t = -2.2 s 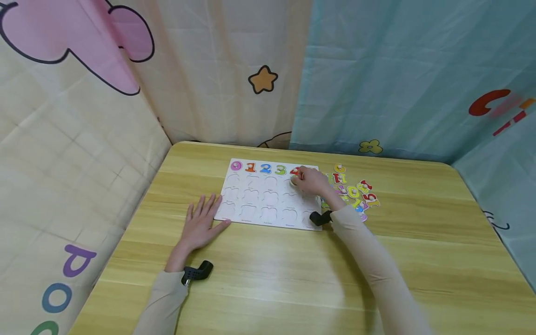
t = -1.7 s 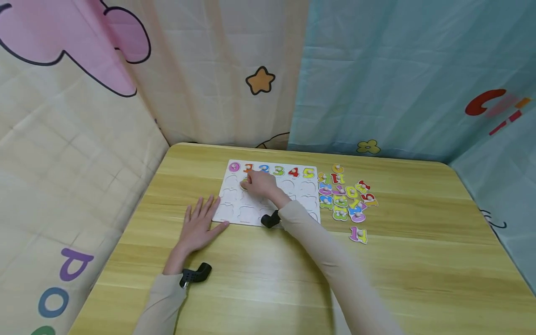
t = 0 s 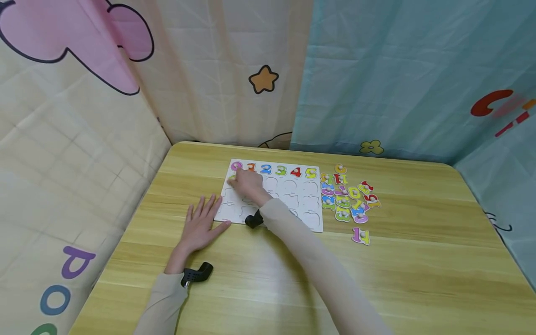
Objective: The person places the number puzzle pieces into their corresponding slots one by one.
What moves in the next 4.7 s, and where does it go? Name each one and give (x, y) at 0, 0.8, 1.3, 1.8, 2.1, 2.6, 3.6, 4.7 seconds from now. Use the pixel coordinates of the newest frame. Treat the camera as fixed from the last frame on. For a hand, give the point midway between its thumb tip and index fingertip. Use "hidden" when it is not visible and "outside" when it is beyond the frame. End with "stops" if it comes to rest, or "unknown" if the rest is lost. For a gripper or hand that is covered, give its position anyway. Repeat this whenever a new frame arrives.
pink number 7 puzzle piece: (342, 190) (342, 190) (342, 190) (342, 190) (342, 190) (341, 190) (278, 185) (251, 181)
right hand: (230, 183) (285, 175) (332, 187) (345, 200) (347, 200) (345, 194) (281, 185) (251, 178)

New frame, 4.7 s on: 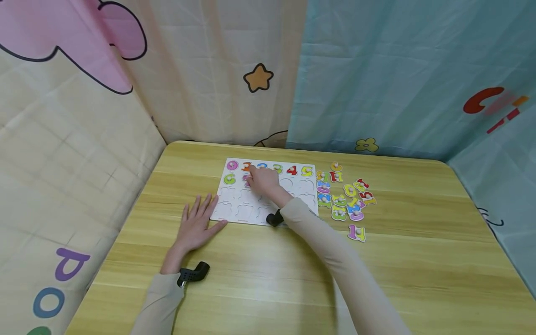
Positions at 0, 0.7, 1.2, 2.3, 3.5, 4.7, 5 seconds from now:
yellow number 8 puzzle piece: (350, 190) (350, 190) (350, 190) (349, 192) (288, 183) (265, 182) (265, 181)
right hand: (247, 177) (248, 179) (260, 176) (350, 189) (288, 183) (264, 184) (264, 184)

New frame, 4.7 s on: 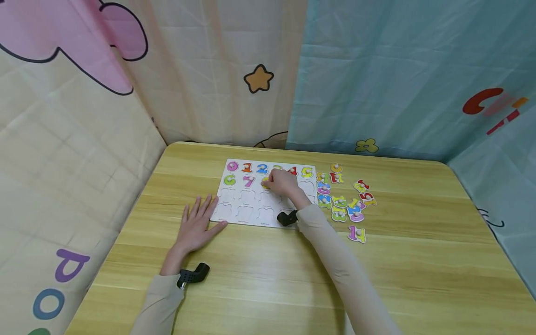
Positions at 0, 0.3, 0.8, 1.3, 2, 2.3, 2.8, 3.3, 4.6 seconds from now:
orange number 9 puzzle piece: (337, 168) (337, 168) (337, 168) (336, 168) (336, 167) (335, 165) (304, 169) (286, 184) (285, 185)
right hand: (265, 185) (264, 185) (286, 170) (331, 166) (339, 164) (337, 163) (304, 172) (287, 186) (285, 187)

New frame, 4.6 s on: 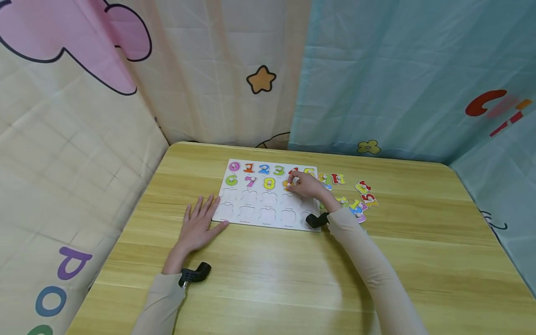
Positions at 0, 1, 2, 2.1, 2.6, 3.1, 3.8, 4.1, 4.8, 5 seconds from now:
blue and pink number 10 puzzle piece: (326, 188) (326, 188) (323, 189) (324, 189) (314, 187) (306, 186) stops
right hand: (287, 187) (335, 175) (326, 192) (326, 192) (318, 190) (308, 188) (308, 187) (328, 180) (360, 201) (359, 202)

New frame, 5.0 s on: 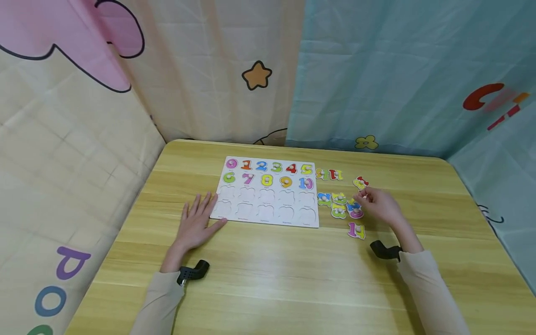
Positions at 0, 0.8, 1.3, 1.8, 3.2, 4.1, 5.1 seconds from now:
red and yellow number 11 puzzle piece: (336, 174) (333, 174) (335, 176) (298, 177) (224, 192) stops
right hand: (357, 199) (338, 174) (340, 176) (295, 183) (223, 193) (240, 190) (340, 187)

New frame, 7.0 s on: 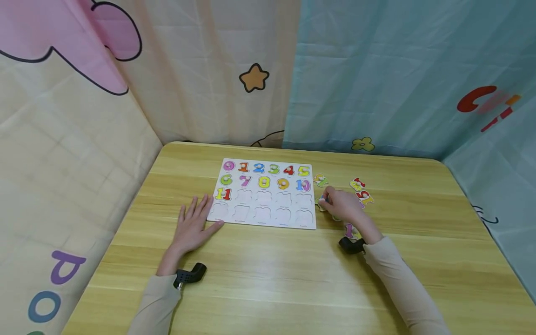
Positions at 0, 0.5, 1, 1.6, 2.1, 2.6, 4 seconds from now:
green and blue number 12 puzzle piece: (322, 204) (279, 200) (246, 195) stops
right hand: (321, 202) (281, 201) (245, 196) (240, 196) (243, 197) (277, 189) (339, 216)

